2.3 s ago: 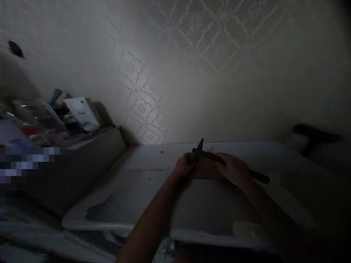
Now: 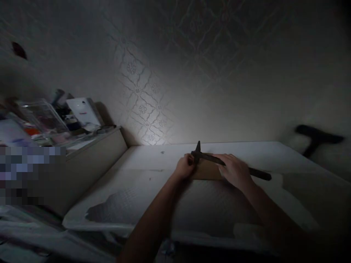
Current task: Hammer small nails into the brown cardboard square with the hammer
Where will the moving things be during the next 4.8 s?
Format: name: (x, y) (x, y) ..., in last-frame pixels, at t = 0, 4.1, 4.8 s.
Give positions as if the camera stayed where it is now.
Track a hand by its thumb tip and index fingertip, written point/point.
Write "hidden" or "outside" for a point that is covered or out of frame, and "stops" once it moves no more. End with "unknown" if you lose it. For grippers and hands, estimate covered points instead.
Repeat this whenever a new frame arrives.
dark long-handled hammer: (224, 163) (243, 165) (243, 164)
left hand: (194, 166)/(193, 161) (227, 184)/(230, 191) (162, 155)/(162, 154)
right hand: (221, 163)/(213, 156) (238, 164)/(237, 161) (239, 164)/(239, 164)

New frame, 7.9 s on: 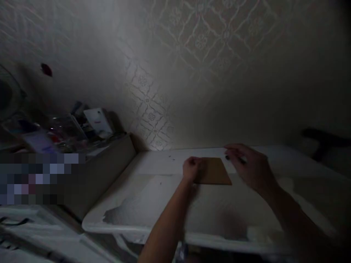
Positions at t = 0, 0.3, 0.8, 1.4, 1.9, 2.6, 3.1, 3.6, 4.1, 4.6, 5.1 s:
dark long-handled hammer: (256, 174) (256, 174) (256, 174) (256, 173) (252, 166) (233, 167) stops
left hand: (200, 162)/(200, 162) (204, 166)/(205, 164) (205, 167)/(206, 166) (204, 168)/(205, 166) (204, 167)/(205, 167) (201, 174)/(203, 164) stops
right hand: (233, 157)/(227, 155) (225, 165)/(220, 164) (225, 166)/(221, 166) (245, 169)/(246, 163) (244, 165)/(245, 161) (229, 168)/(221, 162) stops

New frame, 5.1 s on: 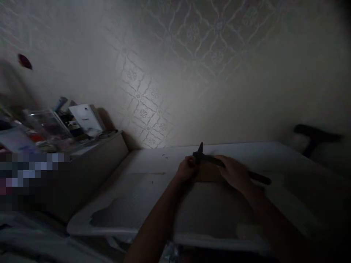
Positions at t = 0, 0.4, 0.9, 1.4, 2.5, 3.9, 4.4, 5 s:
left hand: (196, 170)/(196, 161) (196, 170)/(196, 161) (196, 172)/(195, 161) (197, 175)/(192, 162) (199, 177)/(189, 161) stops

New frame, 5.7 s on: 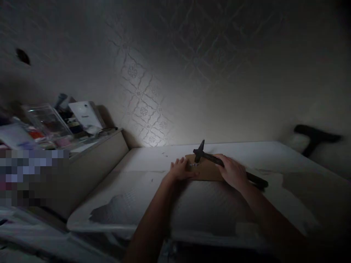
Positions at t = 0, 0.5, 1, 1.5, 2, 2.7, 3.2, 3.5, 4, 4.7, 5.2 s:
dark long-handled hammer: (224, 164) (224, 163) (224, 163) (224, 162) (224, 162) (224, 164) (224, 162) (224, 163) (235, 164) (245, 167) (246, 167)
left hand: (199, 175)/(189, 160) (198, 175)/(189, 160) (199, 176)/(189, 160) (199, 175)/(189, 160) (198, 175)/(189, 160) (199, 175)/(189, 160) (198, 176)/(188, 160) (198, 175)/(189, 160) (198, 175)/(188, 159) (198, 170)/(189, 160) (177, 159)/(170, 155)
right hand: (219, 165)/(213, 158) (220, 164)/(214, 157) (220, 165)/(213, 158) (220, 165)/(212, 157) (220, 164)/(213, 157) (221, 165)/(213, 157) (221, 164)/(214, 157) (220, 165)/(213, 157) (228, 161)/(224, 155) (239, 164)/(237, 160) (239, 165)/(237, 161)

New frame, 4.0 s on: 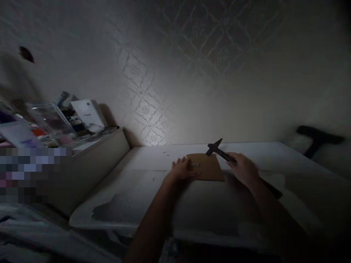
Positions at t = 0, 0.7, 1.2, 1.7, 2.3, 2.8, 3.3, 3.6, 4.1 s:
dark long-handled hammer: (237, 164) (247, 167) (247, 167) (248, 171) (248, 171) (248, 171) (248, 171) (248, 171) (247, 168)
small metal nail: (168, 155) (168, 155) (170, 155) (171, 156) (178, 154) (196, 164) stops
left hand: (199, 174)/(190, 159) (200, 170)/(190, 159) (178, 158)/(172, 154) (171, 160)/(173, 157) (178, 156)/(179, 153) (199, 164)/(199, 162) (200, 166)/(200, 164) stops
right hand: (229, 161)/(226, 155) (241, 165)/(239, 160) (241, 165)/(238, 162) (209, 167)/(207, 159) (204, 174)/(203, 166) (204, 175)/(202, 166) (204, 175)/(202, 165) (205, 173)/(204, 164) (239, 165)/(240, 160)

